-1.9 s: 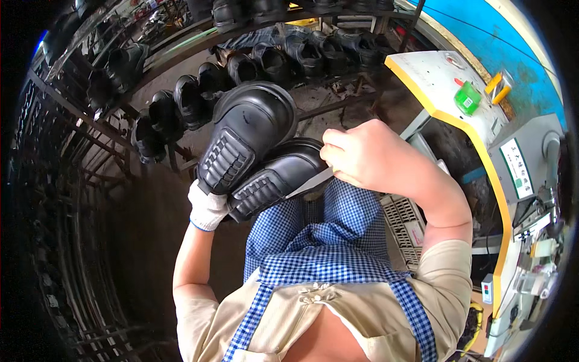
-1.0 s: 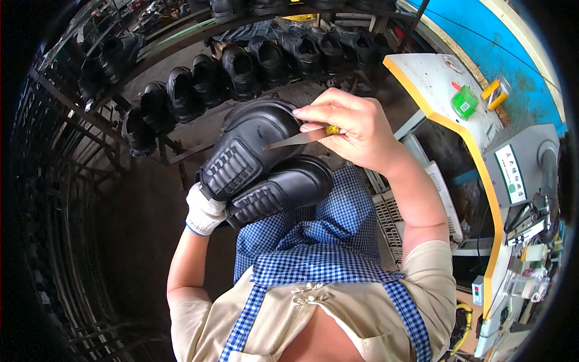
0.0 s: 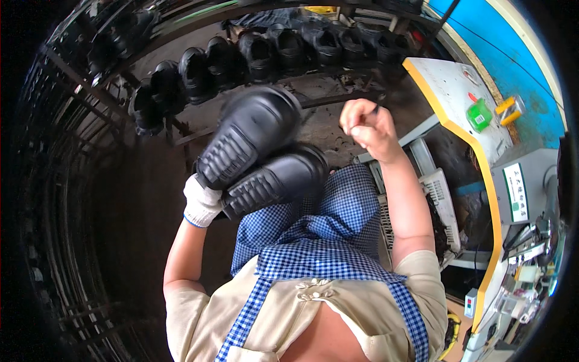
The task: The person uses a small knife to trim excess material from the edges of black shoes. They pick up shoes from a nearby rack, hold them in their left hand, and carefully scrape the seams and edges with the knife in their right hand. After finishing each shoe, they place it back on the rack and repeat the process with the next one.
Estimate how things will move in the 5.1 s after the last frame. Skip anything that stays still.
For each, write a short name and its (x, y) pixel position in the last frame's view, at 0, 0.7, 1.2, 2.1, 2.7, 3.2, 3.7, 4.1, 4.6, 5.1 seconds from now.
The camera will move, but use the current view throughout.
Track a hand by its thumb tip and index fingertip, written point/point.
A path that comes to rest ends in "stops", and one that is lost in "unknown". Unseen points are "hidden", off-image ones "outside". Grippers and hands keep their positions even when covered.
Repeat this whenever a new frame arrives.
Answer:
small knife with yellow handle: (375, 110) (263, 200) (257, 187) (248, 205) (256, 193) (262, 182) (261, 179) (264, 179) (265, 175) (270, 162)
pair of black shoes: (261, 158) (218, 177) (213, 175) (219, 178) (215, 186) (215, 182) (215, 180) (221, 179) stops
left hand: (218, 167)/(221, 153) (219, 172)/(229, 168) (213, 170)/(227, 165) (220, 179)/(230, 172) (207, 180)/(212, 170) (211, 180)/(221, 173) (214, 183)/(223, 171) (234, 185)/(232, 173) (219, 182)/(228, 170) (230, 186)/(230, 174)
right hand: (351, 132)/(358, 131) (257, 192)/(247, 184) (255, 184)/(245, 174) (259, 188)/(259, 184) (289, 156)/(294, 149) (283, 194)/(269, 178) (276, 197)/(267, 176) (277, 199)/(269, 178) (272, 185)/(269, 171) (260, 171)/(271, 172)

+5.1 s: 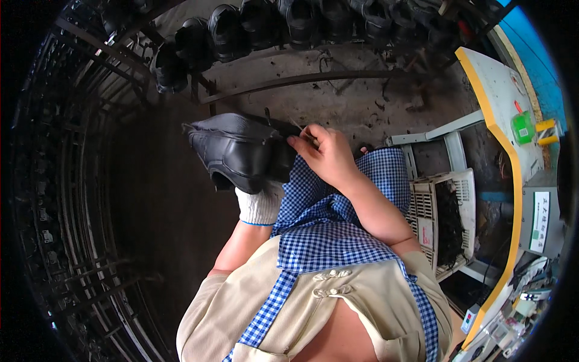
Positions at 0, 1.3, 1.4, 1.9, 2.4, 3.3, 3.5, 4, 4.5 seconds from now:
small knife with yellow handle: (304, 132) (355, 124) (357, 127) (361, 122) (356, 117) (457, 118) (456, 120) (410, 148) (397, 133)
pair of black shoes: (246, 149) outside outside outside stops
pair of black shoes: hidden outside outside outside outside (334, 66) (338, 96) (325, 114) (332, 134)
left hand: (255, 154)/(257, 140) outside outside outside outside (296, 107)/(296, 89) (307, 119)/(314, 92) (288, 136)/(306, 112) (277, 146)/(304, 127)
right hand: (292, 142)/(303, 144) (352, 129)/(352, 131) (350, 128)/(350, 131) (354, 128)/(353, 131) (354, 127)/(350, 130) (431, 120)/(430, 110) (435, 118)/(442, 97) (424, 141)/(422, 122) (416, 130)/(422, 119)

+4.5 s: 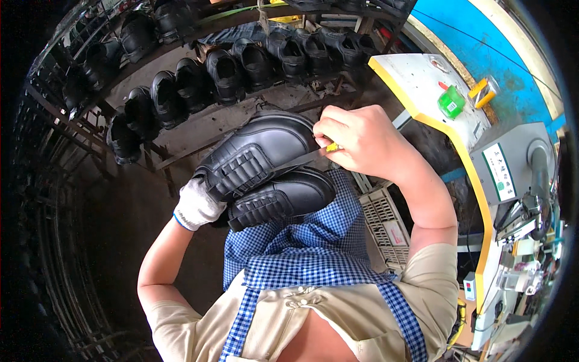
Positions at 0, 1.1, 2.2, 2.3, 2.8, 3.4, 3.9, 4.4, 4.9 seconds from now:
small knife with yellow handle: (309, 157) (305, 160) (318, 175) (316, 177) (311, 189) (415, 146) (474, 111) (456, 106) (464, 117)
pair of black shoes: (270, 174) (271, 176) (256, 173) (256, 173) (261, 173) (274, 165) (320, 139) (367, 132) (370, 132)
left hand: (224, 196)/(243, 174) (228, 194)/(244, 174) (228, 196)/(235, 172) (228, 197)/(234, 173) (224, 197)/(235, 174) (239, 185)/(251, 162) (282, 162)/(277, 156) (339, 143)/(333, 136) (343, 143)/(336, 136)
right hand: (326, 149)/(327, 138) (321, 154)/(325, 138) (327, 172)/(320, 164) (326, 172)/(321, 164) (329, 184)/(329, 170) (399, 140)/(408, 151) (464, 107)/(463, 108) (470, 119)/(467, 117) (453, 112)/(448, 110)

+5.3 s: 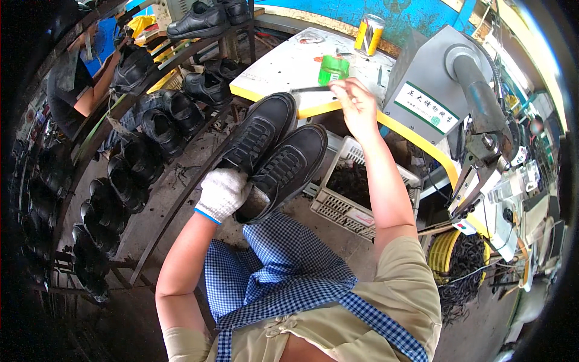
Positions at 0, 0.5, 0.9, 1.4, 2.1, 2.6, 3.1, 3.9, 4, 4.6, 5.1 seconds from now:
small knife with yellow handle: (318, 89) (358, 56) (261, 165) (245, 191) (244, 199) (268, 148) (240, 193) (232, 225) (232, 225) (231, 231) (234, 238)
pair of black shoes: (271, 156) (257, 190) (243, 220) (237, 233) (235, 243) (216, 238) (141, 201) (198, 196) (198, 196) (196, 198) (196, 201)
left hand: (248, 185)/(241, 183) (231, 230)/(224, 226) (216, 259)/(216, 239) (208, 267)/(209, 242) (204, 274)/(205, 251) (195, 278)/(188, 258) (141, 251)/(136, 241) (194, 198)/(207, 190) (195, 198)/(208, 190) (195, 203)/(208, 195) (193, 208)/(206, 199)
right hand: (338, 87)/(335, 82) (355, 69)/(361, 63) (270, 168)/(255, 161) (259, 184)/(256, 177) (254, 196)/(252, 189) (254, 163)/(260, 159) (234, 197)/(242, 199) (238, 214)/(224, 207) (239, 212)/(223, 206) (240, 205)/(240, 204) (239, 215)/(233, 210)

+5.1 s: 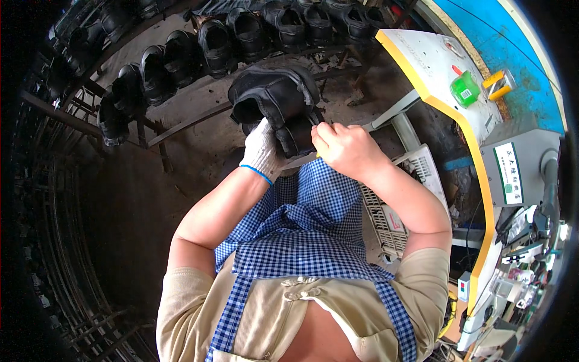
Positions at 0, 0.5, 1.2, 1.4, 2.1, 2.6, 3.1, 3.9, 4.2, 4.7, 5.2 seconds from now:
small knife with yellow handle: (303, 161) (310, 153) (316, 146) (314, 145) (324, 140) (308, 132) (275, 135) (281, 130) (253, 141) (239, 146) (235, 146)
pair of black shoes: (279, 104) (264, 108) outside outside outside outside outside hidden hidden hidden hidden
single black shoe: hidden hidden hidden hidden hidden hidden (49, 135) (216, 154) (205, 151) (198, 147) (189, 151)
left hand: (275, 108)/(292, 108) (263, 115)/(271, 111) outside outside unknown
right hand: (323, 142)/(322, 134) (326, 123)/(333, 119) (312, 145)/(315, 144) (310, 146)/(314, 144) (318, 137)/(322, 138) (302, 135)/(306, 135) (262, 138)/(253, 135) (269, 153)/(263, 129) (270, 165)/(258, 142) (262, 171)/(245, 151) (259, 173)/(240, 152)

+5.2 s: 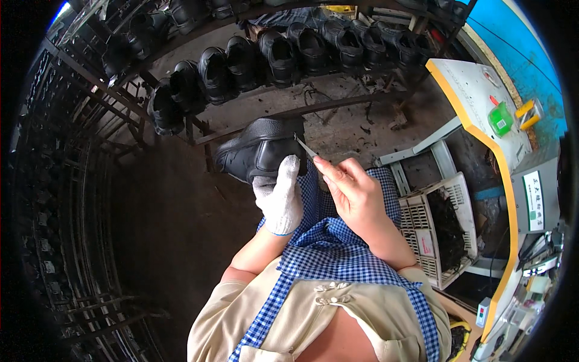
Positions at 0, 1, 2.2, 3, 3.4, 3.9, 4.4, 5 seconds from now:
small knife with yellow handle: (309, 151) (298, 151) (306, 120) (330, 126) (367, 132) hidden hidden (338, 187)
single black shoe: (262, 149) (254, 151) (259, 147) (269, 147) (300, 150) (309, 149) (311, 161) (301, 198)
left hand: (288, 161)/(279, 146) (285, 158)/(274, 148) (298, 158)/(288, 145) (314, 168)/(310, 155) (307, 166)/(307, 153) (327, 182)/(328, 178) (282, 149)/(262, 118) (323, 193)/(322, 152)
right hand: (326, 180)/(316, 158) (311, 182)/(302, 157) (304, 138)/(315, 133) (322, 149)/(328, 149) (356, 150)/(355, 150) (355, 163)/(343, 154) (353, 201)/(327, 184) (350, 176)/(341, 166)

